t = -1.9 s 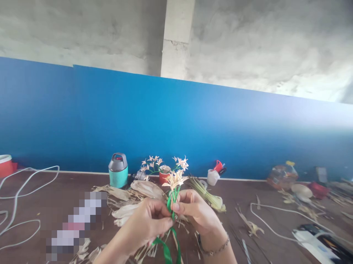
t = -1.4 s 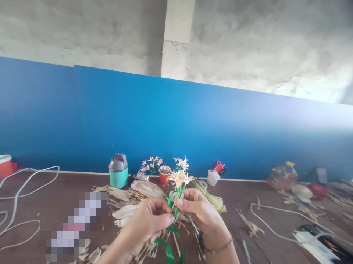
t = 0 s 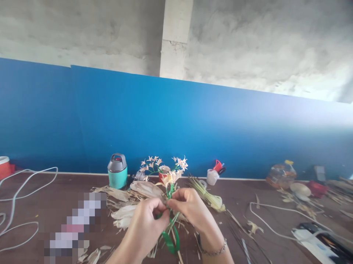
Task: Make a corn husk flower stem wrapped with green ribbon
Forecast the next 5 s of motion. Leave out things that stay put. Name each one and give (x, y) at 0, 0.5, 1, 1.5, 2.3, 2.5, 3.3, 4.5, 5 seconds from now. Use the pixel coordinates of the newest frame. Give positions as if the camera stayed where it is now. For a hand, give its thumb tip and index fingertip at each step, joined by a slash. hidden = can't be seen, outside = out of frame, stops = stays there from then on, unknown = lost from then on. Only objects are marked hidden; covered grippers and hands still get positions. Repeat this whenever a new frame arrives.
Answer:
green satin ribbon: (170, 240) (169, 236) (168, 232) (168, 238) (166, 232) (172, 234) (166, 232) (162, 232) (166, 229)
left hand: (169, 212)/(165, 219) (169, 209)/(163, 218) (171, 210)/(165, 216) (176, 220)/(169, 231) (170, 211)/(162, 217) (167, 208)/(161, 215) (169, 211)/(165, 214) (169, 210)/(162, 213) (171, 207)/(166, 214)
right hand: (165, 203)/(171, 205) (167, 200)/(173, 208) (172, 205)/(169, 211) (171, 208)/(172, 211) (170, 207)/(174, 211) (164, 201)/(171, 205) (168, 204)/(171, 207) (167, 202)/(170, 207) (165, 199)/(172, 206)

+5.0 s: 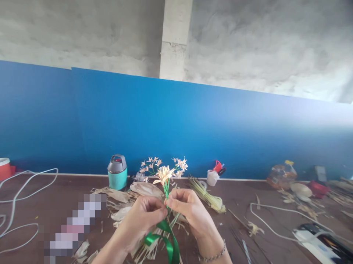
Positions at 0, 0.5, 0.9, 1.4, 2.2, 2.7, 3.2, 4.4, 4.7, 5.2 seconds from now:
corn husk flower sprig with green stem: (165, 183) (167, 183) (169, 182) (176, 185) (169, 183) (170, 183) (167, 183) (171, 181) (176, 184) (171, 180)
green satin ribbon: (166, 230) (166, 231) (164, 230) (165, 236) (166, 231) (166, 232) (171, 233) (164, 232) (166, 239) (169, 235)
left hand: (171, 208)/(165, 215) (168, 209)/(164, 217) (167, 209)/(160, 215) (169, 217)/(165, 220) (167, 211)/(162, 220) (168, 209)/(160, 219) (169, 206)/(163, 215) (167, 212)/(161, 213) (169, 218)/(165, 220) (167, 208)/(162, 218)
right hand: (165, 200)/(172, 207) (164, 198)/(170, 205) (167, 198)/(167, 207) (172, 207)/(169, 213) (164, 202)/(172, 208) (164, 205)/(171, 210) (161, 199)/(172, 205) (169, 207)/(166, 205) (170, 212)/(171, 214) (163, 202)/(172, 206)

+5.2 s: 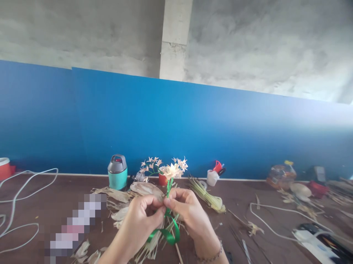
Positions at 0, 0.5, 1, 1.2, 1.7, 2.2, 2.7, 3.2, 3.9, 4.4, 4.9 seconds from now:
corn husk flower sprig with green stem: (171, 180) (172, 181) (171, 180) (175, 180) (171, 181) (170, 179) (168, 180) (151, 167) (152, 168) (161, 174) (168, 179)
green satin ribbon: (169, 235) (168, 230) (165, 231) (166, 233) (166, 232) (169, 230) (168, 233) (157, 220) (151, 221) (154, 218) (160, 218)
single small corn husk flower: hidden hidden hidden hidden hidden hidden hidden hidden hidden (182, 191) (176, 187)
left hand: (167, 208)/(162, 218) (167, 207)/(162, 217) (168, 211)/(160, 216) (169, 212)/(162, 216) (168, 217)/(161, 218) (167, 209)/(166, 217) (164, 210)/(161, 221) (150, 192)/(148, 203) (146, 194)/(142, 206) (152, 198)/(151, 208) (156, 206)/(158, 214)
right hand: (163, 202)/(172, 206) (161, 200)/(170, 205) (169, 201)/(166, 208) (171, 203)/(167, 210) (168, 203)/(169, 212) (163, 197)/(171, 205) (158, 199)/(167, 206) (177, 190)/(177, 196) (162, 204)/(159, 204) (181, 194)/(174, 189) (176, 193)/(176, 184)

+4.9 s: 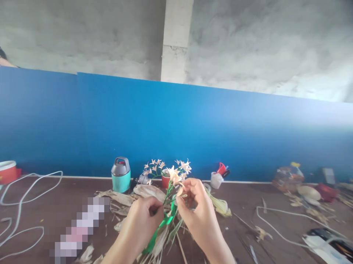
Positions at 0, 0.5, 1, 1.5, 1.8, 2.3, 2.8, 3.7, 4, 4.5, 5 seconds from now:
corn husk flower sprig with green stem: (172, 182) (171, 182) (170, 181) (170, 181) (170, 181) (171, 177) (168, 176) (170, 178) (172, 179) (172, 180) (169, 178)
green satin ribbon: (165, 221) (167, 221) (168, 228) (170, 232) (169, 231) (171, 228) (169, 226) (172, 232) stops
single small corn husk flower: (180, 190) (180, 189) (181, 190) (182, 190) (181, 191) (174, 183) (169, 179) (182, 186) (178, 189) stops
left hand: (160, 209)/(162, 217) (164, 210)/(165, 221) (168, 208)/(165, 218) (169, 209)/(165, 219) (171, 209)/(166, 221) (174, 205)/(169, 219) (171, 202)/(169, 215) (172, 206)/(166, 217) (172, 207)/(166, 217) (175, 208)/(168, 221) (175, 206)/(167, 220)
right hand: (180, 196)/(181, 187) (179, 195)/(182, 179) (177, 196)/(183, 178) (178, 195)/(184, 177) (177, 196)/(183, 178) (175, 197)/(184, 175) (177, 195)/(184, 185) (173, 197)/(178, 206) (170, 206)/(175, 206) stops

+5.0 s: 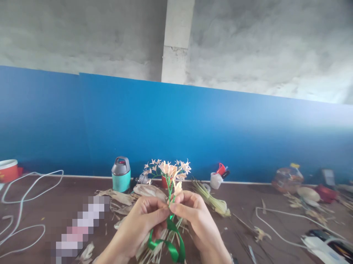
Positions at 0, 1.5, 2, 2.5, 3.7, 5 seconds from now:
corn husk flower sprig with green stem: (169, 178) (182, 189) (181, 191) (182, 190) (181, 183) (180, 181)
green satin ribbon: (173, 232) (172, 245) (172, 248) (172, 243) (171, 219) (171, 237)
single small corn husk flower: (177, 188) (184, 200) (184, 204) (185, 205) (172, 189) (170, 189)
left hand: (174, 206)/(167, 219) (175, 225)/(172, 232) (175, 234)/(168, 237) (169, 232)/(167, 240) (163, 209)/(167, 214) (174, 217)/(167, 221)
right hand: (170, 206)/(176, 207) (176, 224)/(174, 222) (176, 229)/(174, 226) (174, 227)/(175, 224) (168, 200)/(169, 207) (176, 212)/(173, 213)

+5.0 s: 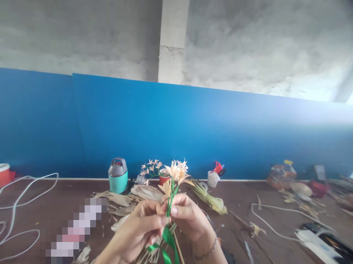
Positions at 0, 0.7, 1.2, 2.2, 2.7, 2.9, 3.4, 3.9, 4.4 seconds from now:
corn husk flower sprig with green stem: (176, 180) (175, 177) (169, 178) (172, 177) (174, 177) (174, 177) (176, 178) (181, 182) (178, 180)
green satin ribbon: (167, 236) (167, 217) (171, 236) (168, 217) (167, 224) (166, 229) (164, 230) (162, 239) (163, 233)
single small corn husk flower: (166, 188) (172, 190) (177, 188) (176, 188) (178, 188) (178, 188) (181, 188) (181, 178) (177, 187)
left hand: (169, 216)/(163, 220) (167, 205)/(164, 216) (170, 206)/(164, 218) (163, 206)/(166, 210) (165, 203)/(166, 211) (167, 203)/(164, 210) (164, 205)/(157, 207) (165, 216)/(160, 218) (166, 212)/(158, 217)
right hand: (172, 211)/(169, 212) (163, 197)/(167, 205) (164, 202)/(165, 206) (166, 195)/(171, 208) (163, 194)/(169, 208) (166, 194)/(171, 208) (168, 196)/(171, 208) (170, 206)/(171, 210) (166, 203)/(175, 210)

